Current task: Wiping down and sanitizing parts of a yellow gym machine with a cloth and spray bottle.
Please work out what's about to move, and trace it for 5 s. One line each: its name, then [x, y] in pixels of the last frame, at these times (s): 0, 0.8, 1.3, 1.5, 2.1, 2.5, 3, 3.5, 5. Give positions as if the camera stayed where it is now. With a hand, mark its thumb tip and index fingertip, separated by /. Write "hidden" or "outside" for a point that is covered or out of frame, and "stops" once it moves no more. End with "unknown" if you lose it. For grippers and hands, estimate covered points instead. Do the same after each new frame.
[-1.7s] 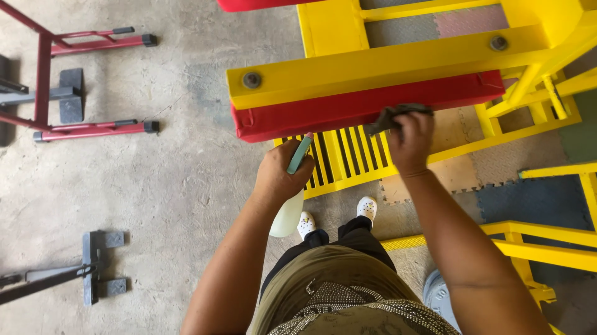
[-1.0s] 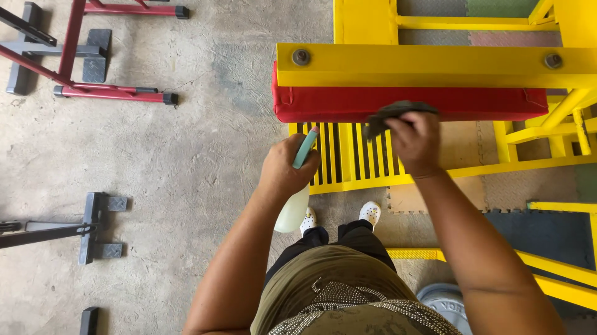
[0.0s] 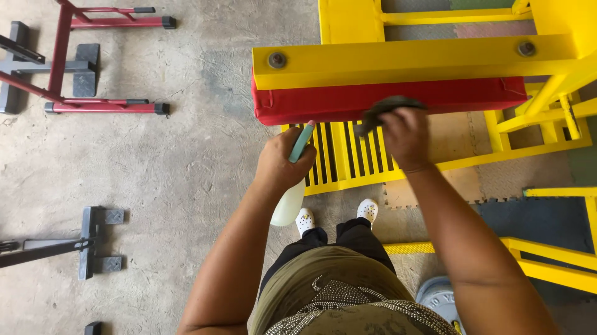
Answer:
white spray bottle with teal trigger head: [291, 183] [342, 172] [393, 141] [409, 127] [406, 98] [399, 99] [393, 97] stops
dark olive cleaning cloth: [387, 111] [465, 107] [547, 40] [514, 39] [476, 33] [461, 19] [456, 23] [450, 18] [454, 27]
left hand: [309, 147]/[305, 143] [371, 141]/[367, 133] [430, 108]/[423, 100] [448, 95]/[439, 87] [437, 50]/[443, 21] [430, 49]/[428, 32] [420, 50]/[413, 43] [419, 49]/[417, 32] [419, 51]/[421, 21]
right hand: [386, 119]/[382, 114] [452, 116]/[458, 110] [572, 53]/[584, 36] [503, 56]/[508, 27] [448, 60]/[459, 29] [432, 25]/[441, 4] [418, 24]/[432, 2] [425, 22]/outside [431, 49]/[446, 12]

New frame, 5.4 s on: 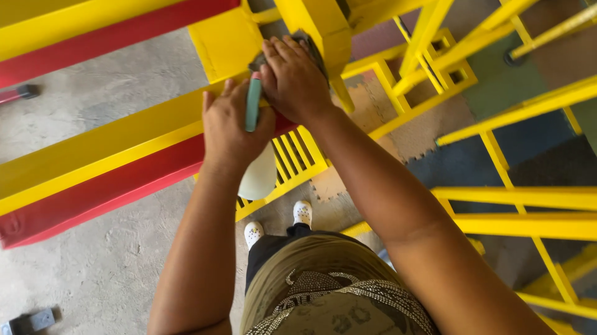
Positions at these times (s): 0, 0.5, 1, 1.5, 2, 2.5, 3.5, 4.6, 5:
white spray bottle with teal trigger head: [256, 156] [275, 155] [290, 162] [294, 162] [341, 168] [327, 165] [322, 170] [322, 173] [322, 176]
dark olive cleaning cloth: [291, 56] [309, 61] [325, 65] [339, 118] [391, 119] [357, 118] [353, 115] [365, 141] [366, 110]
left hand: [262, 106]/[256, 76] [286, 114]/[276, 94] [308, 124]/[292, 97] [308, 126]/[297, 101] [362, 148]/[364, 119] [348, 153]/[350, 135] [345, 154]/[347, 143] [346, 156]/[340, 151] [344, 161]/[339, 152]
right hand: [267, 70]/[270, 47] [282, 64]/[283, 44] [302, 60]/[301, 42] [343, 118]/[339, 107] [413, 116]/[403, 103] [361, 122]/[365, 105] [355, 123]/[364, 108] [368, 139]/[368, 132] [372, 119]/[376, 102]

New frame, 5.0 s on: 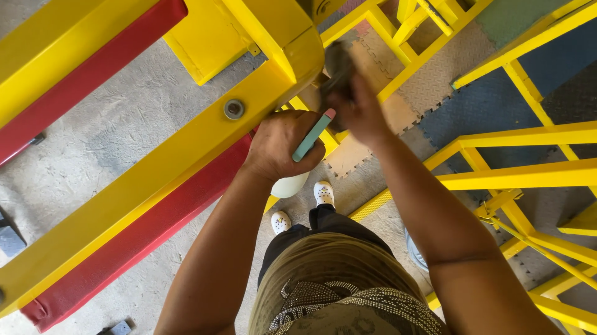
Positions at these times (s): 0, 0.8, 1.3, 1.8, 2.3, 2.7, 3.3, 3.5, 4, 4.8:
white spray bottle with teal trigger head: [296, 167] [291, 169] [295, 164] [295, 162] [287, 163] [279, 160] [272, 165] [272, 162] [264, 162] [159, 77]
dark olive cleaning cloth: [336, 76] [324, 86] [333, 87] [360, 54] [274, 38] [283, 38] [278, 34] [301, 8] [270, 6] [269, 32]
left hand: [316, 145]/[309, 136] [318, 140]/[305, 141] [313, 140]/[318, 110] [302, 147]/[305, 121] [297, 151]/[303, 114] [288, 144]/[295, 105] [289, 138]/[296, 92] [286, 136]/[291, 95] [264, 135]/[274, 101] [180, 33]/[180, 21]
right hand: [344, 85]/[346, 64] [301, 96]/[329, 63] [309, 100]/[331, 63] [361, 68]/[371, 40] [272, 49]/[269, 3] [296, 30]/outside [274, 29]/[290, 4] outside [277, 7]/outside [279, 75]/[263, 21]

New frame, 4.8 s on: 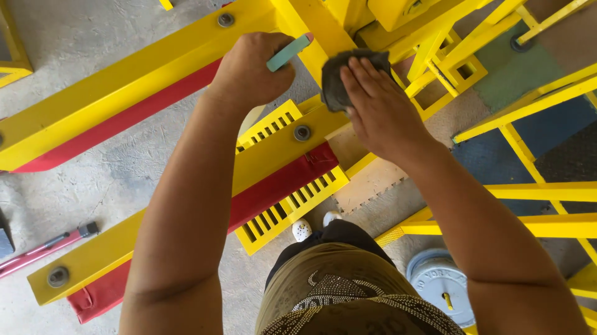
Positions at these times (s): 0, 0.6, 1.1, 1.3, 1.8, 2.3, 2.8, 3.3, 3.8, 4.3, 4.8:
white spray bottle with teal trigger head: [256, 98] [256, 102] [245, 103] [238, 106] [234, 118] [246, 110] [259, 107] [248, 100] [235, 121] [245, 125] [267, 117]
dark olive cleaning cloth: [351, 78] [327, 56] [313, 56] [298, 48] [265, 11] [298, 46] [335, 94] [320, 59] [285, 22] [318, 38] [351, 72]
left hand: [286, 68]/[285, 60] [283, 68]/[279, 64] [265, 66]/[260, 63] [257, 66]/[251, 62] [248, 78]/[245, 77] [266, 60]/[252, 63] [284, 71]/[272, 69] [281, 53]/[270, 45] [266, 72]/[253, 77] [293, 93]/[279, 81] [307, 79]/[296, 69]
right hand: [350, 111]/[347, 70] [305, 83]/[303, 41] [298, 88]/[294, 50] [288, 67]/[281, 29] [257, 41]/outside [293, 74]/[283, 39] [336, 128]/[326, 91] [300, 78]/[291, 43] [271, 47]/[257, 9] [318, 76]/[299, 42] [356, 94]/[342, 80]

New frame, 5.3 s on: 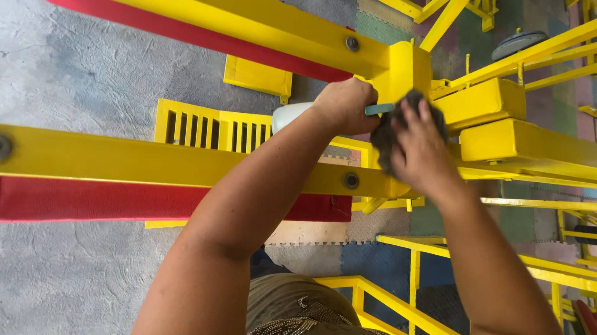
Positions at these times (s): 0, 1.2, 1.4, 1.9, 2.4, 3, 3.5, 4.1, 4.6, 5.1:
white spray bottle with teal trigger head: [312, 118] [285, 105] [283, 109] [284, 111] [279, 108] [293, 104] [304, 122] [286, 120] [287, 124] [309, 148]
dark olive cleaning cloth: [407, 130] [385, 125] [381, 115] [376, 116] [375, 67] [384, 151] [387, 138] [365, 61] [366, 80] [366, 154]
left hand: [375, 121]/[364, 114] [344, 109]/[343, 95] [343, 107]/[340, 94] [343, 106]/[337, 95] [339, 107]/[332, 95] [355, 107]/[352, 98] [379, 134]/[372, 117] [351, 121]/[348, 107] [353, 127]/[346, 114] [366, 156]/[356, 134]
right hand: [396, 146]/[393, 120] [376, 153]/[368, 134] [368, 145]/[366, 134] [369, 131]/[372, 127] [367, 85]/[368, 85] [396, 174]/[389, 164] [376, 156]/[389, 130] [352, 73]/[355, 49] [345, 106]/[349, 81] [368, 173]/[366, 153]

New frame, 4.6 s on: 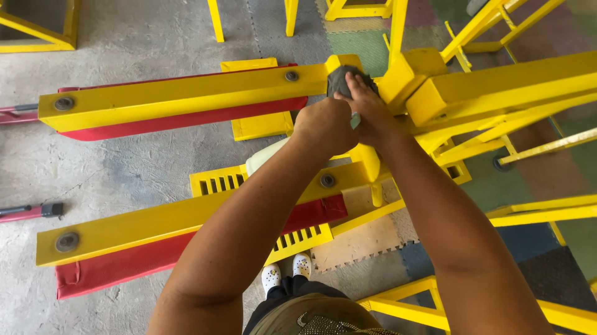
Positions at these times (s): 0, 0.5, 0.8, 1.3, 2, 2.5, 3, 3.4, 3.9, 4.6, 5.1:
white spray bottle with teal trigger head: [289, 151] [316, 164] [313, 169] [273, 156] [225, 129] [200, 133] [201, 130] [197, 137] [206, 143] [233, 194] [208, 203]
dark olive cleaning cloth: [349, 84] [375, 149] [406, 158] [413, 64] [312, 49] [214, 17] [255, 46] [212, 16] [233, 31] [263, 97] [274, 113]
left hand: [348, 130]/[338, 121] [371, 151]/[355, 135] [360, 137]/[349, 131] [319, 112]/[306, 110] [254, 74]/[242, 74] [218, 73]/[207, 76] [227, 72]/[213, 75] [216, 79]/[205, 82] [232, 89]/[227, 89] [263, 155]/[251, 142] [240, 158]/[235, 152]
right hand: [340, 114]/[334, 91] [385, 165]/[374, 148] [415, 161]/[419, 144] [427, 76]/[450, 45] [313, 57]/[312, 29] [213, 3]/[227, 3] [269, 63]/[252, 32] [213, 28]/outside [241, 56]/[240, 27] [256, 126]/[254, 100] [261, 119]/[264, 102]

